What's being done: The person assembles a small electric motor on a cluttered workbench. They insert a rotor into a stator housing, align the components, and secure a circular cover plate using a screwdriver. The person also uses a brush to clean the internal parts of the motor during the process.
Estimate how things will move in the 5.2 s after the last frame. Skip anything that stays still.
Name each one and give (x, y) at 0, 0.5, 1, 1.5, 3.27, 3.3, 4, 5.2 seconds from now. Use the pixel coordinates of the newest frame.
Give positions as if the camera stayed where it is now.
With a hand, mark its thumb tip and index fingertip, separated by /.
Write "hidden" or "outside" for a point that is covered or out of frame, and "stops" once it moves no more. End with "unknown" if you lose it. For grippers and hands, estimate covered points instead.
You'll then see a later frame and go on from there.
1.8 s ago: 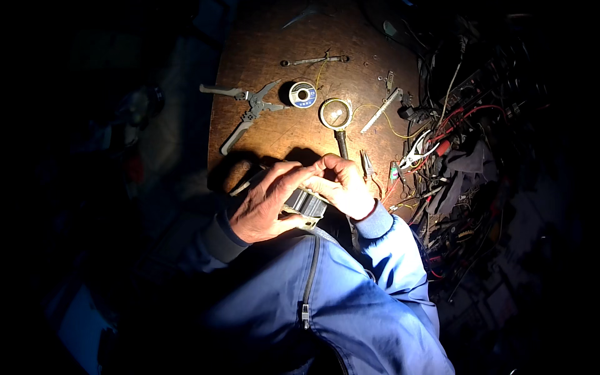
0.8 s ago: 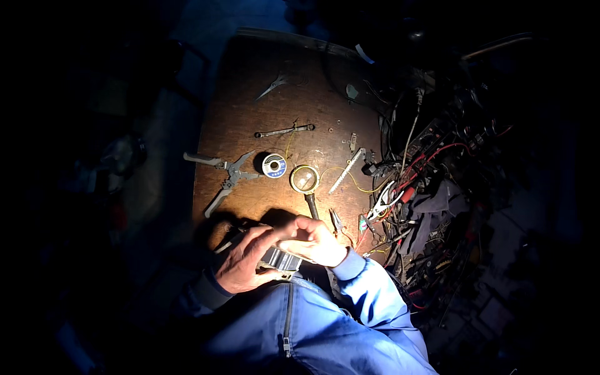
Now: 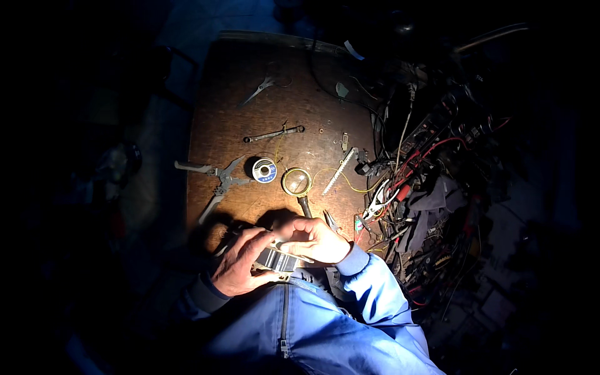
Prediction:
small metal electric motor: (275, 256) (276, 255) (274, 256) (274, 255) (259, 245) (257, 245) (256, 240) (252, 240)
left hand: (275, 275)/(274, 233) (276, 275)/(274, 233) (272, 273)/(270, 230) (272, 273)/(271, 230) (264, 261)/(264, 215) (263, 261)/(262, 221) (255, 269)/(247, 241) (261, 268)/(252, 239)
right hand: (277, 247)/(281, 242) (274, 245)/(277, 238) (275, 246)/(277, 236) (283, 250)/(274, 236) (262, 265)/(278, 220) (260, 264)/(276, 220) (344, 173)/(347, 166) (280, 247)/(281, 245)

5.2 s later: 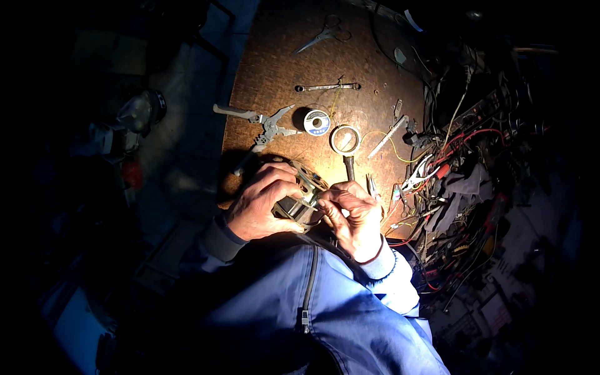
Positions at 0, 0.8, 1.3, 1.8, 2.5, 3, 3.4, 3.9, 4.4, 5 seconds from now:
right hand: (325, 207)/(326, 205) (325, 205)/(320, 202) (336, 194)/(336, 188) (391, 131)/(392, 124) (323, 207)/(320, 198) (322, 207)/(321, 198) (321, 210)/(321, 202) stops

